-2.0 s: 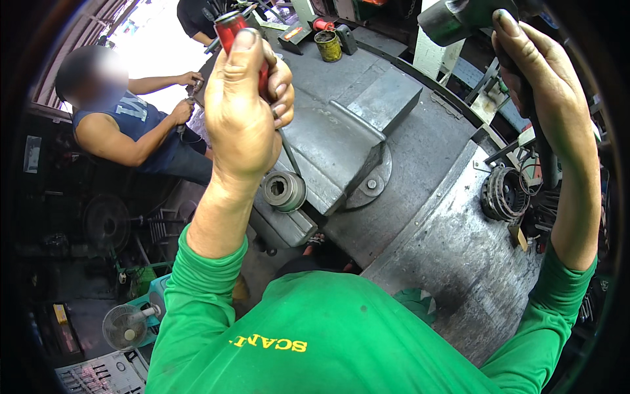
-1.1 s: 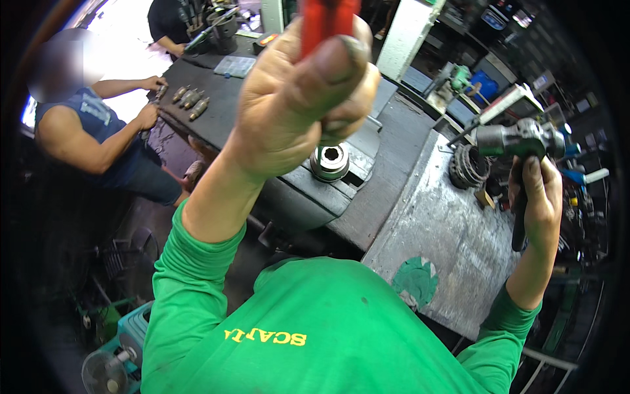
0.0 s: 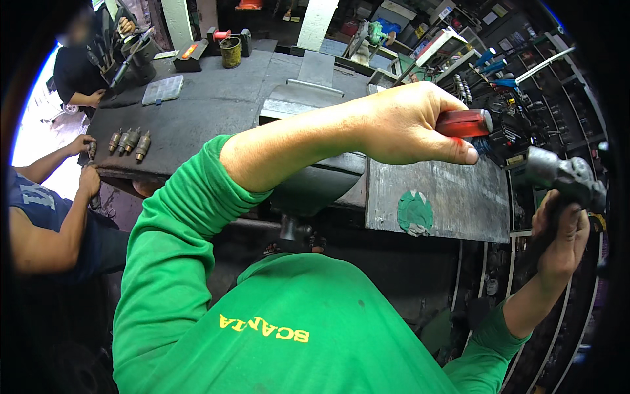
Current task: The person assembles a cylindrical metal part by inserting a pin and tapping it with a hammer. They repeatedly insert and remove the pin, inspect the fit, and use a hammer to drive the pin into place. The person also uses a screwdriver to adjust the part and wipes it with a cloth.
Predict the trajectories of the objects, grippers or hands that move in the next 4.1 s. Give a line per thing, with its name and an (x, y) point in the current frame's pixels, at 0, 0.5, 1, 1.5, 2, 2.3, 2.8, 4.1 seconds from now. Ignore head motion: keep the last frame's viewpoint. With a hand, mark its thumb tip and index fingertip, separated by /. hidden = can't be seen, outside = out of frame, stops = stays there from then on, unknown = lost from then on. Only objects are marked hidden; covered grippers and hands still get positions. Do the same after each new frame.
red-handled screwdriver: (455, 123) (447, 109) (379, 17) (352, 60) (361, 87) (376, 76) (357, 75) (320, 79)
ball-peen hammer: (561, 197) (589, 232) (592, 178) (543, 106) (494, 31) (559, 69) (584, 104) (539, 73)
left hand: (472, 160)/(441, 145) (462, 150)/(442, 139) (440, 64)/(420, 67) (381, 66)/(368, 53) (397, 84)/(367, 72) (410, 84)/(376, 79) (387, 76)/(372, 78) (362, 72)/(343, 82)

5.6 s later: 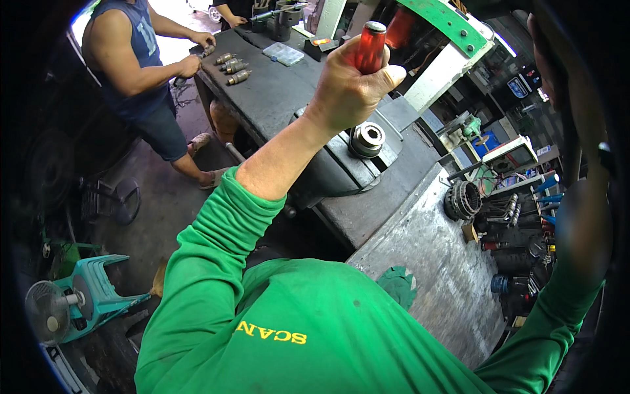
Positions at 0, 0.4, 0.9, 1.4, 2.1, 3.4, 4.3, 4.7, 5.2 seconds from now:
red-handled screwdriver: (369, 53) (371, 56) (394, 69) (376, 37) (392, 60) (399, 56) (413, 51) (431, 68) (431, 29)
left hand: (401, 72)/(380, 74) (403, 83)/(383, 76) (414, 95)/(398, 84) (402, 51)/(380, 49) (411, 84)/(395, 74) (409, 88)/(403, 76) (421, 69)/(415, 72) (432, 81)/(427, 86) (437, 48)/(430, 53)

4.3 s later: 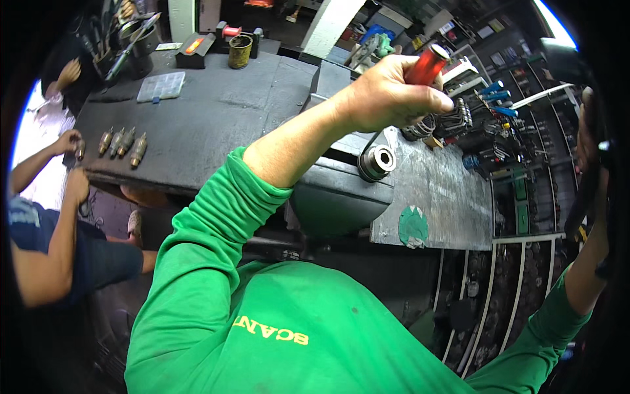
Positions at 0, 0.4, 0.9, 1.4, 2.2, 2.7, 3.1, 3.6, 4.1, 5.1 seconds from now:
red-handled screwdriver: (424, 69) (440, 83) (427, 26) (433, 86) (407, 59) (349, 29) (331, 192) (485, 128) (472, 116) (460, 108)
ball-peen hammer: (594, 138) (605, 161) hidden hidden (575, 187) (491, 200) (412, 226) (406, 218) (404, 207) (523, 94)
left hand: (447, 103)/(434, 100) (459, 116)/(445, 111) (459, 71)/(442, 68) (454, 109)/(439, 109) (444, 83)/(424, 83) (377, 52)/(369, 52) (352, 193)/(318, 176) (542, 125)/(516, 107) (474, 130)/(460, 126) (469, 131)/(453, 136)

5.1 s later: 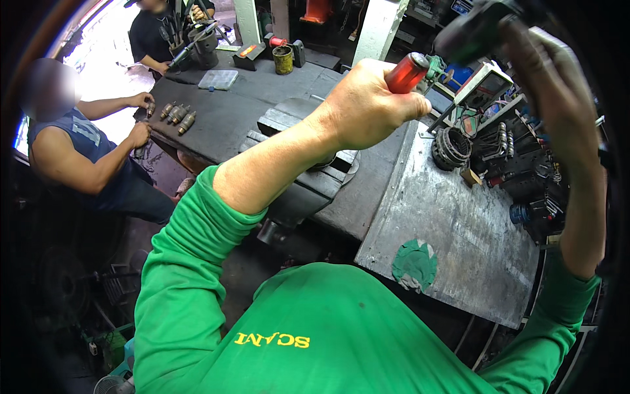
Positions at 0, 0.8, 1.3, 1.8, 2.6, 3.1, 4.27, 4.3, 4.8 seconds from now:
red-handled screwdriver: (405, 76) (396, 15) (400, 92) (404, 98) (441, 147) (422, 32) (320, 47) (325, 48) (324, 72)
ball-peen hammer: (507, 44) (578, 128) (595, 141) (549, 101) (608, 241) hidden hidden hidden hidden
left hand: (430, 109)/(400, 114) (467, 82)/(441, 92) (416, 148)/(376, 133) (414, 151)/(377, 139) (397, 204)/(382, 182) (361, 122)/(336, 106) (273, 25)/(273, 48) (283, 40)/(280, 57) (279, 116)/(272, 111)
right hand: (513, 29)/(502, 41) (590, 111)/(566, 110) unknown

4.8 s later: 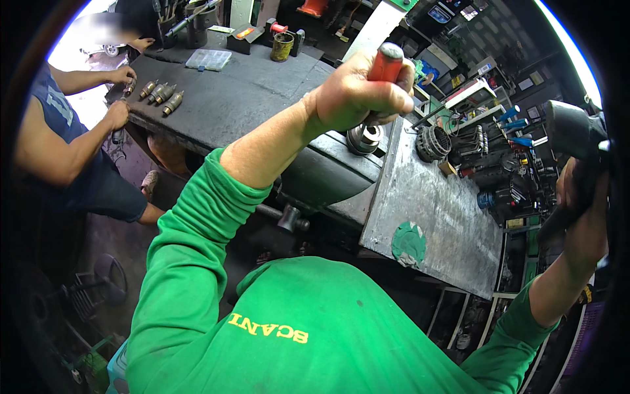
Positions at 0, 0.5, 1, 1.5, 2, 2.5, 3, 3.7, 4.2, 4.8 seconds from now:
red-handled screwdriver: (384, 71) (410, 99) (382, 47) (384, 56) (391, 61) (231, 3) (448, 217) (396, 176) stops
ball-peen hammer: (585, 172) (588, 120) (598, 160) (577, 115) hidden (547, 149) (419, 220) stops
metal vise handle: (269, 212) (269, 212) (269, 212) (269, 212) (269, 212) (269, 212) (269, 212) (269, 212) (244, 202) (255, 208)
left hand: (408, 107)/(386, 99) (410, 139)/(395, 124) (404, 82)/(389, 79) (397, 88)/(383, 84) (412, 95)/(389, 94) outside (432, 240)/(426, 225) (343, 242)/(339, 228) (241, 211)/(234, 181) (258, 211)/(255, 209)

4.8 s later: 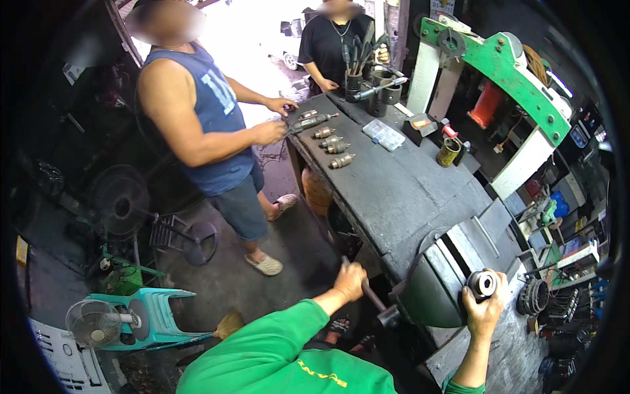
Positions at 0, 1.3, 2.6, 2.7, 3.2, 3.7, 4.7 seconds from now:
ball-peen hammer: (483, 364) (483, 364) (483, 359) (480, 358) (498, 359) (545, 357) (492, 361)
cylindrical metal part with shaft: (480, 286) (488, 362) (471, 340) (470, 340) (466, 339) (465, 346) (470, 345)
metal vise handle: (365, 286) (385, 313) stops
left hand: (366, 289)/(364, 286) (471, 380)/(488, 339) (465, 356)/(469, 331) (466, 356)/(467, 332) (462, 354)/(464, 329) (459, 358)/(464, 337) (464, 359)/(471, 336)
right hand: (466, 292)/(486, 275) (503, 355)/(486, 347) (479, 358)/(489, 355) (476, 359)/(486, 356) (496, 357)/(497, 351) (538, 354)/(536, 349) (490, 357)/(496, 353)

